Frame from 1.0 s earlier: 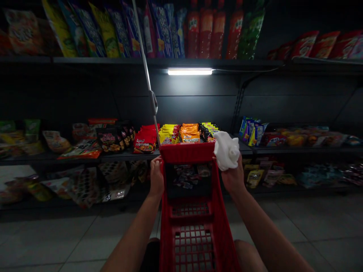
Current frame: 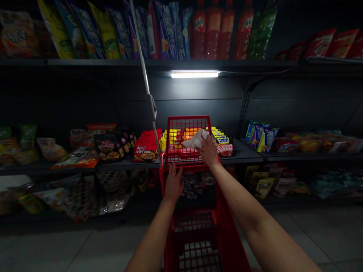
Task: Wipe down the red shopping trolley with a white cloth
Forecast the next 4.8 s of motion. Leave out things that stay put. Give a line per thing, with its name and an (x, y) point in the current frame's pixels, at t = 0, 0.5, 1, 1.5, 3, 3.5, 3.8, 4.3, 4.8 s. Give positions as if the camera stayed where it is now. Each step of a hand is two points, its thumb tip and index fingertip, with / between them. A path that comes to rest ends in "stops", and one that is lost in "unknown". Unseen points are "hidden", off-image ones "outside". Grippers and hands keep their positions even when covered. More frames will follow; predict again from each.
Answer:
white cloth: (197, 140) (204, 156) (190, 169) (200, 174) (203, 147) (203, 139) (185, 139) (190, 142) (209, 160)
red shopping trolley: (194, 198) (196, 205) (209, 214) (204, 216) (199, 207) (200, 195) (200, 195) (200, 199) (201, 209)
left hand: (179, 180)/(182, 167) (182, 184)/(186, 171) (194, 191)/(197, 177) (191, 191)/(193, 177) (187, 188)/(190, 176) stops
right hand: (199, 147)/(202, 137) (212, 160)/(208, 153) (199, 172)/(194, 164) (201, 174)/(198, 169) (204, 149)/(201, 145) (203, 141)/(200, 136) (182, 147)/(176, 144) (185, 148)/(182, 143) (206, 165)/(202, 158)

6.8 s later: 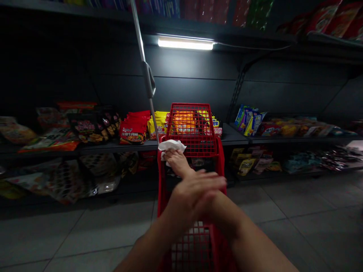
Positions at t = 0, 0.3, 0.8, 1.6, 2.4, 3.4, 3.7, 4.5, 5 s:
white cloth: (171, 147) (195, 152) (197, 152) (195, 142) (197, 145) (197, 151) (205, 133) (227, 166) (200, 189)
red shopping trolley: (190, 192) (190, 190) (190, 192) (187, 190) (188, 190) (186, 190) (187, 189) (193, 208) (194, 226)
right hand: (169, 159)/(164, 155) (193, 159)/(190, 155) (197, 161)/(193, 158) (194, 152)/(190, 146) (200, 149)/(197, 145) (201, 154)/(198, 152) (209, 133)/(207, 134) (224, 171)/(221, 162) (200, 206)/(188, 196)

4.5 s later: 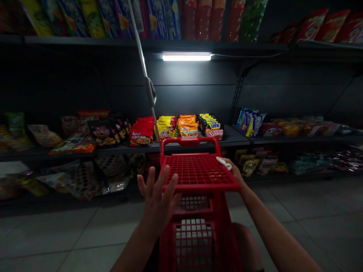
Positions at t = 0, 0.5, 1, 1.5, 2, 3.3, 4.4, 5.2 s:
white cloth: (224, 162) (200, 183) (209, 190) (176, 160) (209, 152) (168, 194) (214, 193) (208, 227)
red shopping trolley: (194, 199) (195, 214) (194, 215) (193, 211) (196, 208) (191, 210) (195, 209) (194, 212)
left hand: (177, 188)/(176, 176) (190, 226)/(197, 219) (187, 227)/(191, 223) (188, 228)/(193, 222) (188, 227)/(194, 219) (188, 226)/(193, 222) stops
right hand: (221, 167)/(219, 159) (200, 198)/(190, 189) (207, 197)/(203, 193) (171, 168)/(169, 161) (206, 158)/(203, 155) (165, 205)/(165, 203) (218, 197)/(214, 191) (212, 228)/(207, 223)

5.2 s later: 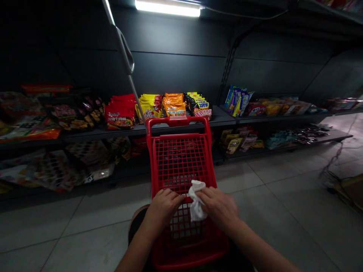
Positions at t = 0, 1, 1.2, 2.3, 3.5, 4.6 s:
white cloth: (197, 200) (196, 147) (171, 147) (194, 156) (162, 172) (177, 186)
right hand: (201, 200)/(196, 197) (198, 140)/(198, 140) (169, 145)/(167, 141) (194, 148)/(190, 146) (164, 180)/(161, 177) (182, 184)/(175, 183)

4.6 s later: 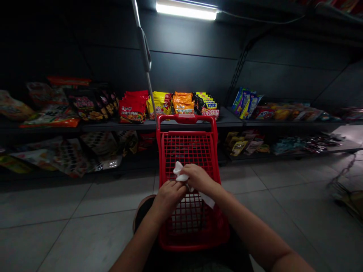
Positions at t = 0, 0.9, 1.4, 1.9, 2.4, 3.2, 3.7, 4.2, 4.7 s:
white cloth: (184, 178) (187, 181) (180, 172) (182, 174) (175, 147) (197, 144) (181, 145) (190, 174) (198, 149)
right hand: (189, 176)/(182, 175) (192, 184)/(189, 184) (187, 179)/(177, 173) (181, 184)/(173, 179) (182, 155)/(176, 149) (201, 142)/(197, 136) (187, 151)/(181, 146) (195, 175)/(191, 172) (203, 155)/(201, 153)

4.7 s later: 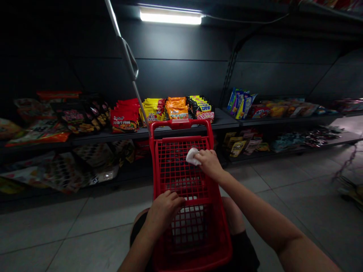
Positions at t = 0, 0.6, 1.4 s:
white cloth: (193, 156) (202, 164) (210, 191)
left hand: (180, 205)/(184, 203) (180, 207)/(185, 202) (181, 206)/(177, 210)
right hand: (198, 162)/(196, 160) (208, 172)/(206, 169) (216, 198)/(211, 193)

